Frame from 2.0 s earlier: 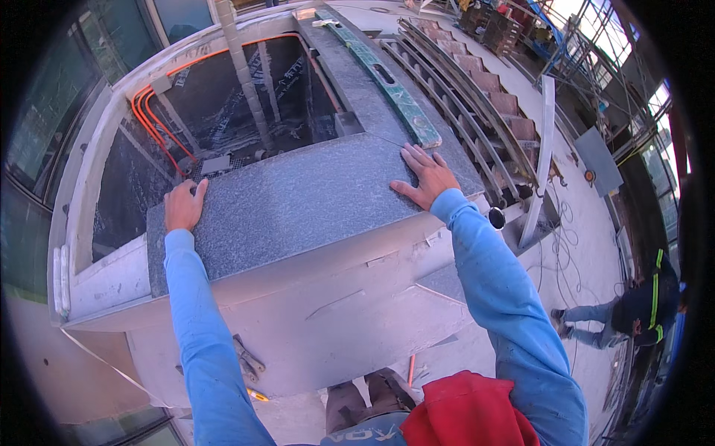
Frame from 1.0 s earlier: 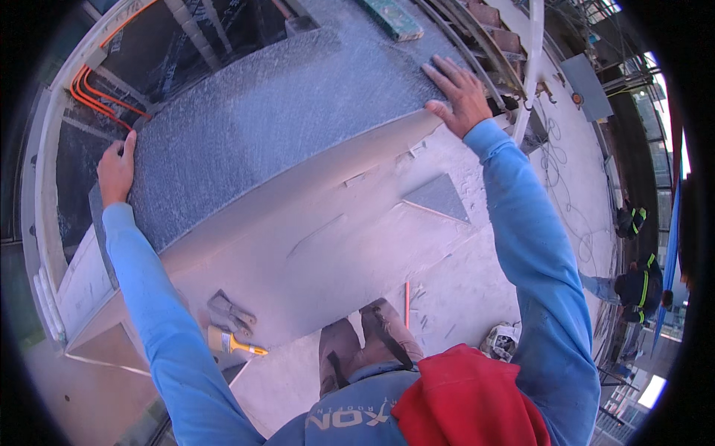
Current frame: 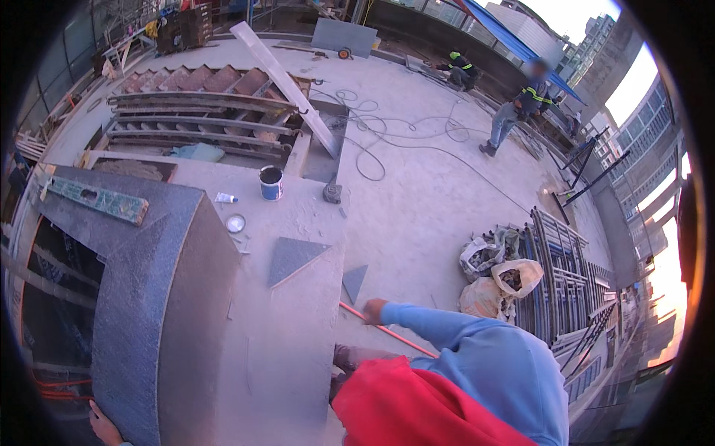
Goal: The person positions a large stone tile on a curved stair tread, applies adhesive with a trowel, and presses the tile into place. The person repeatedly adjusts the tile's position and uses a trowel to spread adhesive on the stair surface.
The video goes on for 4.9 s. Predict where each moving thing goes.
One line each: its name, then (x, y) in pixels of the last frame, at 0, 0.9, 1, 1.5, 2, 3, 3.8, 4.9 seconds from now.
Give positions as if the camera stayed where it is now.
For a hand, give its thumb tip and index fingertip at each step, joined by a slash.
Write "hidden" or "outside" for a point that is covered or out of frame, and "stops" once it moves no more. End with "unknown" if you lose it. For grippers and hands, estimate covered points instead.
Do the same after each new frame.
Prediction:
large gray granite tile: (136, 323) (137, 330) (138, 330) (139, 344) (137, 341) (129, 350) (133, 364) (138, 325)
left hand: (90, 399)/(93, 406) (89, 402)/(93, 410) (90, 401)/(95, 410) (92, 399)/(100, 410) (88, 397)/(95, 405) (91, 401)/(101, 411) (95, 404)/(106, 413) (91, 407)/(98, 414)
right hand: (362, 325)/(370, 319) (337, 277)/(338, 271) (374, 326)/(375, 320) (392, 334)/(388, 333) (423, 367)/(415, 363) (208, 234)/(187, 202) (211, 227)/(181, 196) (200, 252)/(189, 220)

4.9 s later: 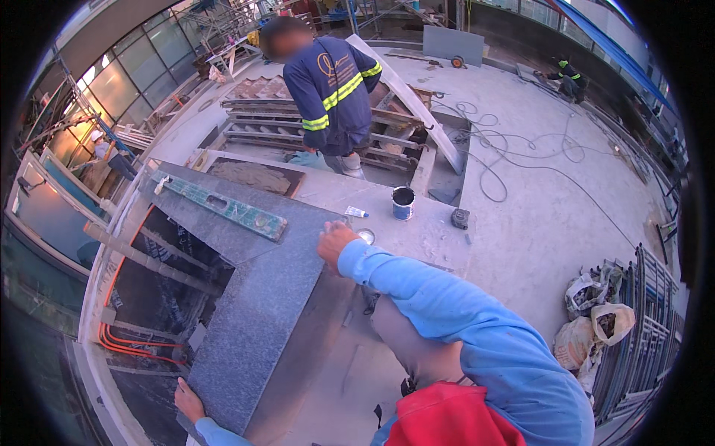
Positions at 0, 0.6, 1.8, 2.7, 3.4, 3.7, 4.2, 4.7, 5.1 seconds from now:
large gray granite tile: (259, 323) (251, 335) (250, 336) (245, 359) (240, 358) (255, 334) (241, 362) (255, 340) (256, 334)
right hand: (336, 270)/(327, 239) (347, 268)/(331, 231) (357, 278)/(333, 233) (365, 247)/(338, 211) (310, 354)/(273, 341) (327, 405)/(295, 402) (332, 409)/(298, 404) (333, 411)/(302, 408) (329, 404)/(298, 398)

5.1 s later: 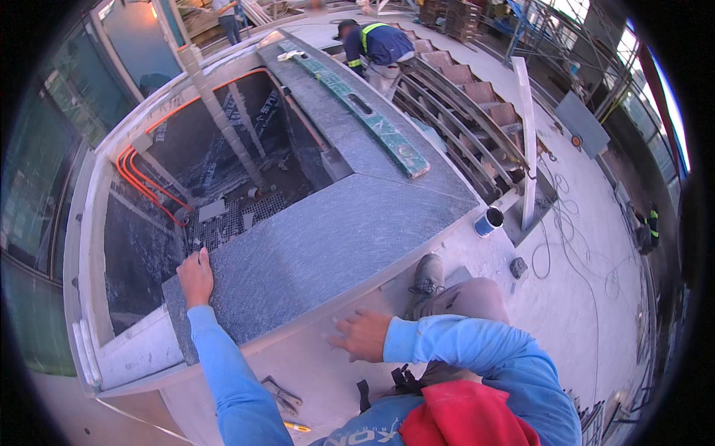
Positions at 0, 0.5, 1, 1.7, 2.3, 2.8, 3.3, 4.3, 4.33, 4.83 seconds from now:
right hand: (354, 359)/(328, 337) (352, 358)/(333, 339) (352, 358)/(335, 337) (355, 358)/(333, 337) (361, 357)/(332, 334) (360, 356)/(336, 335) (358, 358)/(335, 338) (370, 232)/(366, 198) (374, 221)/(368, 187) (297, 9)/outside

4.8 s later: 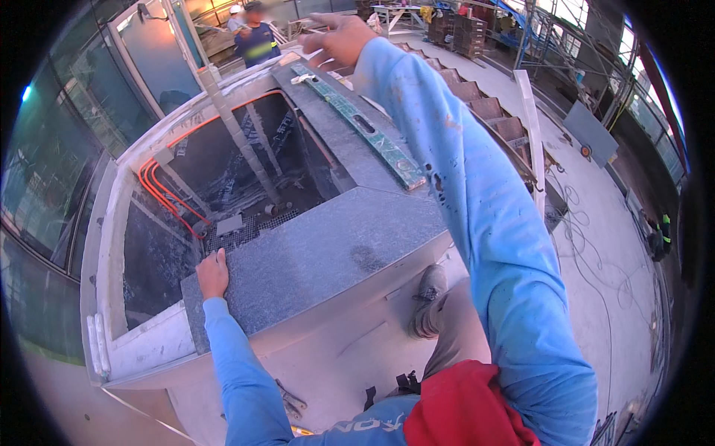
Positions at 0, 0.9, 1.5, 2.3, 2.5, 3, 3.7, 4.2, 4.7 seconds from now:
large gray granite tile: (318, 254) (284, 276) (306, 266) (319, 260) (321, 259) (319, 261) (290, 275) (286, 277) (283, 277)
small triangular stone wedge: hidden hidden hidden (399, 76) (411, 95) (390, 110) (276, 193) (279, 200) (280, 222)
right hand: (300, 45)/(314, 21) (263, 216)/(272, 221) (295, 132)/(297, 137) (419, 72)/(420, 83) (404, 88)/(402, 91) (401, 103)/(399, 104) (279, 178)/(275, 175) (270, 190)/(264, 185) (264, 217)/(275, 214)

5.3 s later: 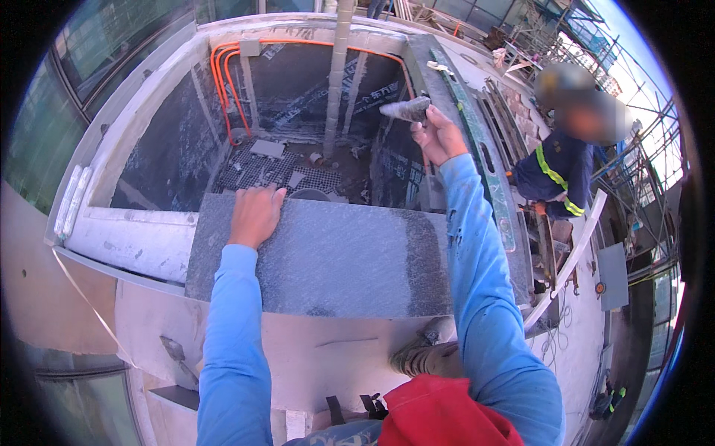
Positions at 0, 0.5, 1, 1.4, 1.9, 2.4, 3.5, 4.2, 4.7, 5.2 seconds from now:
large gray granite tile: (335, 259) (335, 259) (330, 258) (335, 257) (339, 258) (362, 262) (365, 259) (368, 255) (368, 260) (383, 258)
small triangular stone wedge: (406, 109) (375, 115) (363, 188) (359, 198) (361, 199) (344, 186) (348, 188) (345, 193) (362, 196) (362, 196)
left hand: (283, 191)/(274, 192) (283, 191)/(273, 201) (282, 191)/(274, 201) (282, 191)/(274, 201) (281, 191)/(275, 196) (272, 188)/(261, 197) (274, 188)/(262, 197) (280, 193)/(266, 196) stops
right hand: (424, 108)/(414, 105) (390, 102)/(388, 108) (357, 189)/(352, 182) (347, 189)/(348, 196) (349, 194)/(353, 195) (335, 196)/(343, 193) (339, 199)/(348, 183) (343, 186)/(359, 181) (429, 207)/(439, 185) (433, 244)/(462, 224)

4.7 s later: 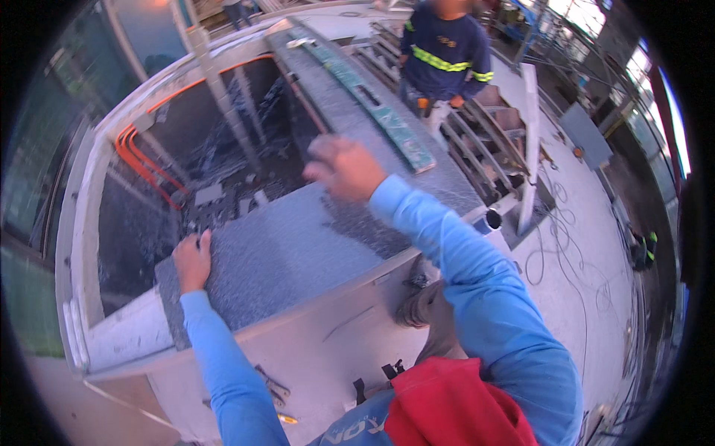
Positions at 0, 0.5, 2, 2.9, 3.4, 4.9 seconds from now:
left hand: (207, 234)/(199, 240) (208, 236)/(196, 238) (210, 234)/(203, 239) (210, 233)/(202, 239) (207, 232)/(200, 238) (188, 249)/(180, 248)
right hand: (310, 175)/(315, 151) (347, 202)/(369, 168) (249, 211)/(263, 197) (252, 210)/(263, 191) (250, 212)/(260, 191) (282, 214)/(282, 186)

